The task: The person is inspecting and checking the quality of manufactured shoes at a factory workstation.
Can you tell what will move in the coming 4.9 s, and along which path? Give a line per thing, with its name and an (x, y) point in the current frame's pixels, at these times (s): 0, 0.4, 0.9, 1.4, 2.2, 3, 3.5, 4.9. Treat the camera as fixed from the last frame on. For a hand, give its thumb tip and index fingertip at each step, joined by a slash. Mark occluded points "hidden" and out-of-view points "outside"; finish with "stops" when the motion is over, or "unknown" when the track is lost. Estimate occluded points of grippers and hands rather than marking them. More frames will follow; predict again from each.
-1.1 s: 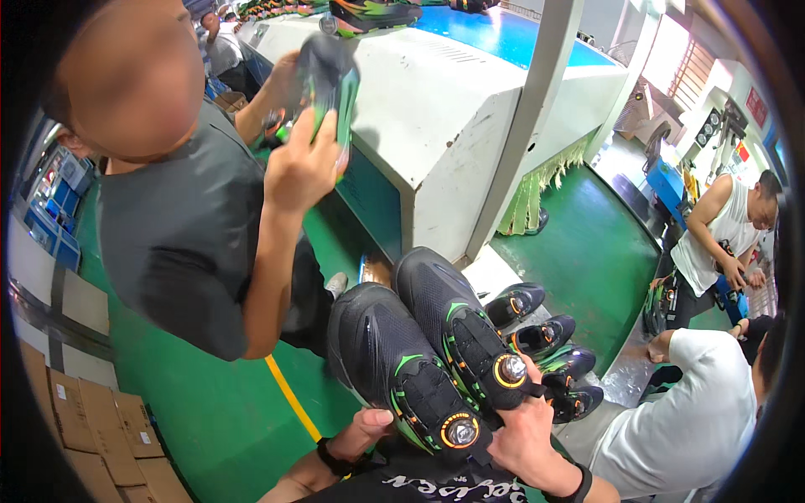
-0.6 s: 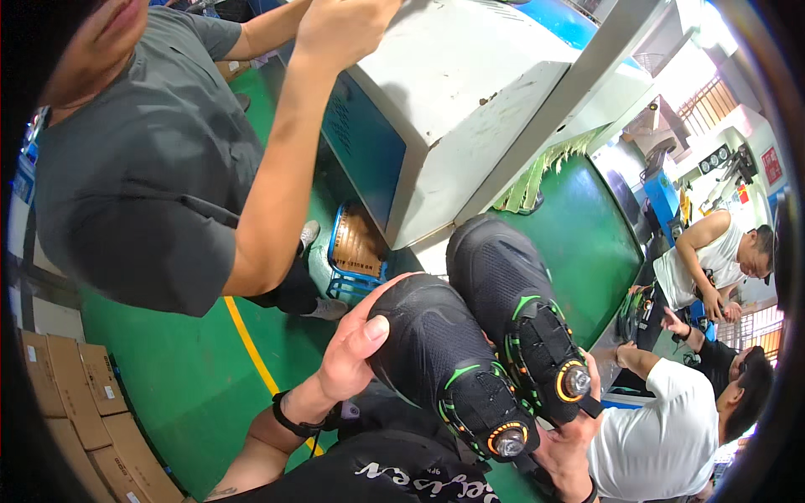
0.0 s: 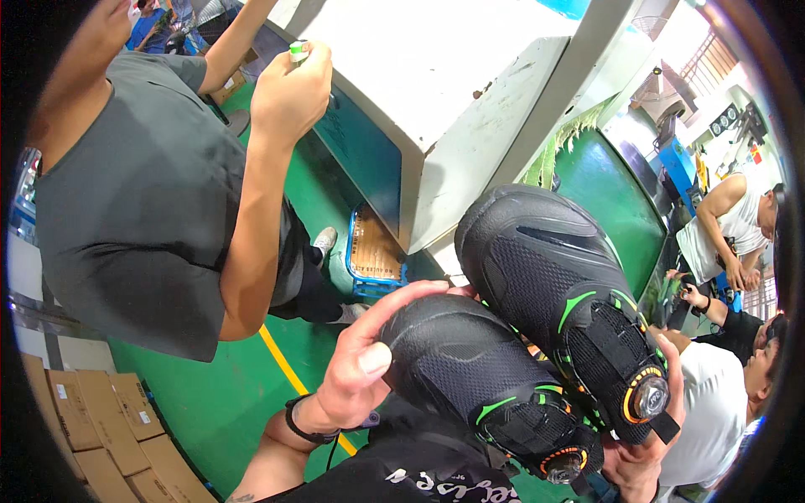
black sneaker with green trim and dial: (478, 384) (487, 387) (502, 405) (514, 420) (558, 463) (562, 470) (562, 461) (565, 419)
black sneaker with green trim and dial: (566, 302) (563, 302) (574, 317) (567, 346) (600, 402) (616, 418) (621, 412) (620, 378)
left hand: (381, 353)/(438, 281) (392, 386)/(451, 303) unknown
right hand: (606, 409)/(641, 355) (606, 439)/(671, 347) (613, 429)/(665, 355) (589, 437)/(638, 382) (596, 477)/(641, 444) (601, 497)/(647, 477) (609, 487)/(654, 467) (593, 460)/(614, 431)

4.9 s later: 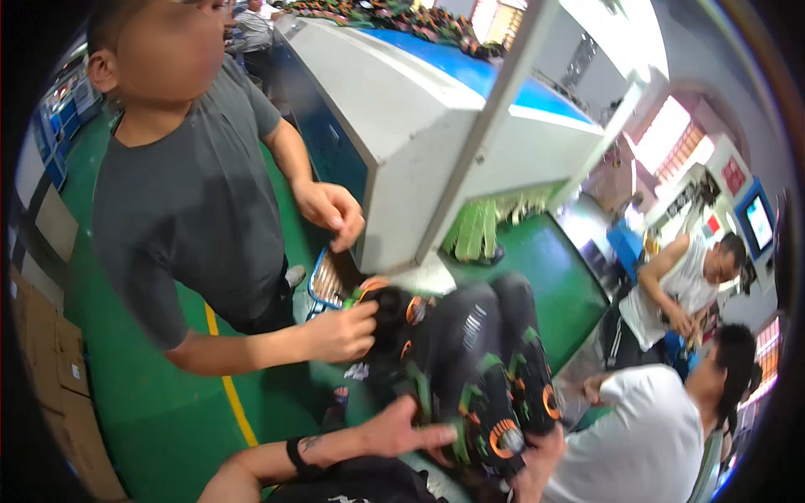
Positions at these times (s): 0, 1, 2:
black sneaker with green trim and dial: (472, 377) (426, 380) (349, 38)
black sneaker with green trim and dial: (526, 352) (506, 351) (432, 23)
left hand: (444, 432)/(450, 393) (391, 400)/(438, 385) (301, 87)/(331, 90)
right hand: (509, 433)/(531, 410) (485, 453)/(500, 436) (384, 304)/(399, 267)

